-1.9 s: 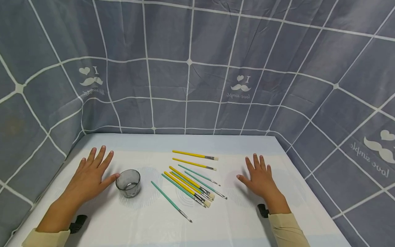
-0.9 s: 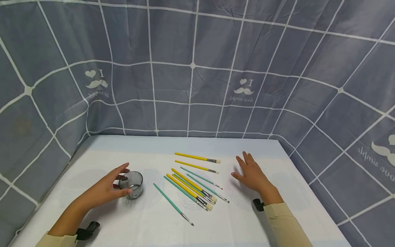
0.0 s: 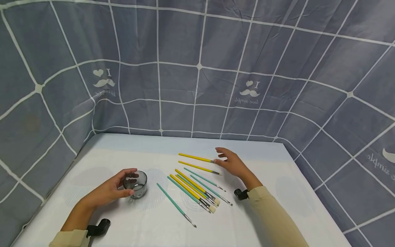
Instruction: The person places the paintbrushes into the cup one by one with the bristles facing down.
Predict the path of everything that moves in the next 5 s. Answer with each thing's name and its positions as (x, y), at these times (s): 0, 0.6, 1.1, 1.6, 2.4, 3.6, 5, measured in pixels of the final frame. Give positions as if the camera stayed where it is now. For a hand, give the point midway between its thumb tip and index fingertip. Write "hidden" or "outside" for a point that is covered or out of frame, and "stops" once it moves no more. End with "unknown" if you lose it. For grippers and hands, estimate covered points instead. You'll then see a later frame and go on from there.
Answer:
wide yellow paintbrush: (202, 159) (202, 159) (202, 159) (202, 159) (202, 159) (183, 152) (194, 152)
right hand: (213, 155) (196, 152) (184, 151) (181, 153) (180, 154) (181, 155) (175, 138)

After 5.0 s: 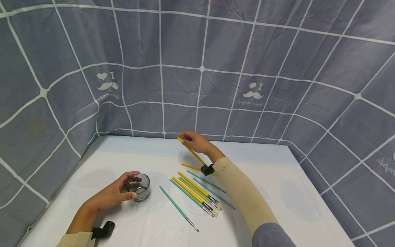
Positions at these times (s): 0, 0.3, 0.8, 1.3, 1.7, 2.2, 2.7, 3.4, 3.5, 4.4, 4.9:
wide yellow paintbrush: (196, 156) (190, 154) (180, 155) (168, 153) (161, 150) (146, 161) (143, 166) stops
right hand: (178, 140) (174, 136) (169, 131) (164, 128) (163, 123) (151, 133) (146, 141) (145, 145) (148, 145) (174, 154) (180, 162)

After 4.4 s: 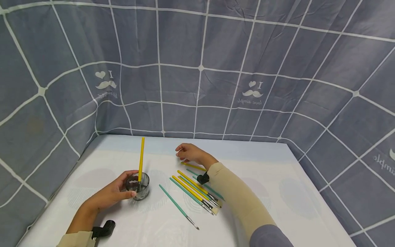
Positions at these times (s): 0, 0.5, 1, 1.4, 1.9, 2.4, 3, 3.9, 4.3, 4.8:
thin yellow paintbrush: (200, 169) (200, 169) (200, 169) (200, 169) (200, 170) (200, 168) (196, 162) (190, 156) (179, 156) (167, 156)
right hand: (173, 153) (179, 161) (180, 164) (180, 166) (181, 166) (181, 163) (176, 151) (175, 135) (170, 132) (164, 131)

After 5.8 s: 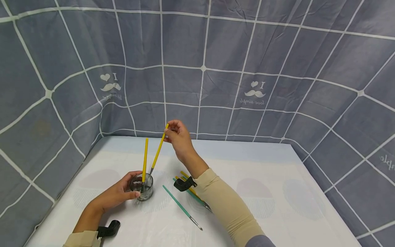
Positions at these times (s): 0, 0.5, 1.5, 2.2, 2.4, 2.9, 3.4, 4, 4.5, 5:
thin yellow paintbrush: (157, 152) (150, 168) (147, 169) stops
right hand: (162, 128) (151, 143) (152, 150) (176, 159) (181, 161) (188, 166) (189, 171) (190, 173) (191, 170) (190, 160)

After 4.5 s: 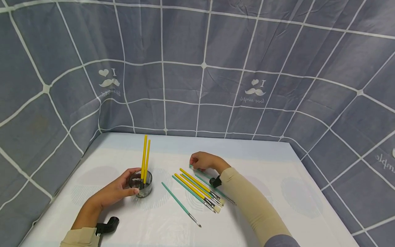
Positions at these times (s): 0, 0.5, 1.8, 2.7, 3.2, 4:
teal paintbrush: (207, 176) (208, 171) (178, 159) (158, 154) (151, 165) (149, 169)
right hand: (190, 167) (189, 158) (174, 134) (162, 128) (153, 139) (155, 147)

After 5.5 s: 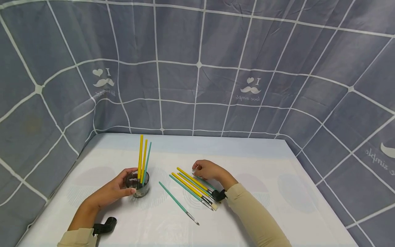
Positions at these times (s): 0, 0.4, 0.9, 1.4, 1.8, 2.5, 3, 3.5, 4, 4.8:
teal paintbrush: (211, 187) (211, 187) (211, 186) (207, 176) (199, 170) (176, 162) (164, 151) (151, 158) (147, 169) (147, 169)
right hand: (191, 173) (192, 176) (193, 174) (189, 161) (184, 151) (173, 137) (168, 128) (156, 134) (148, 146) (168, 154)

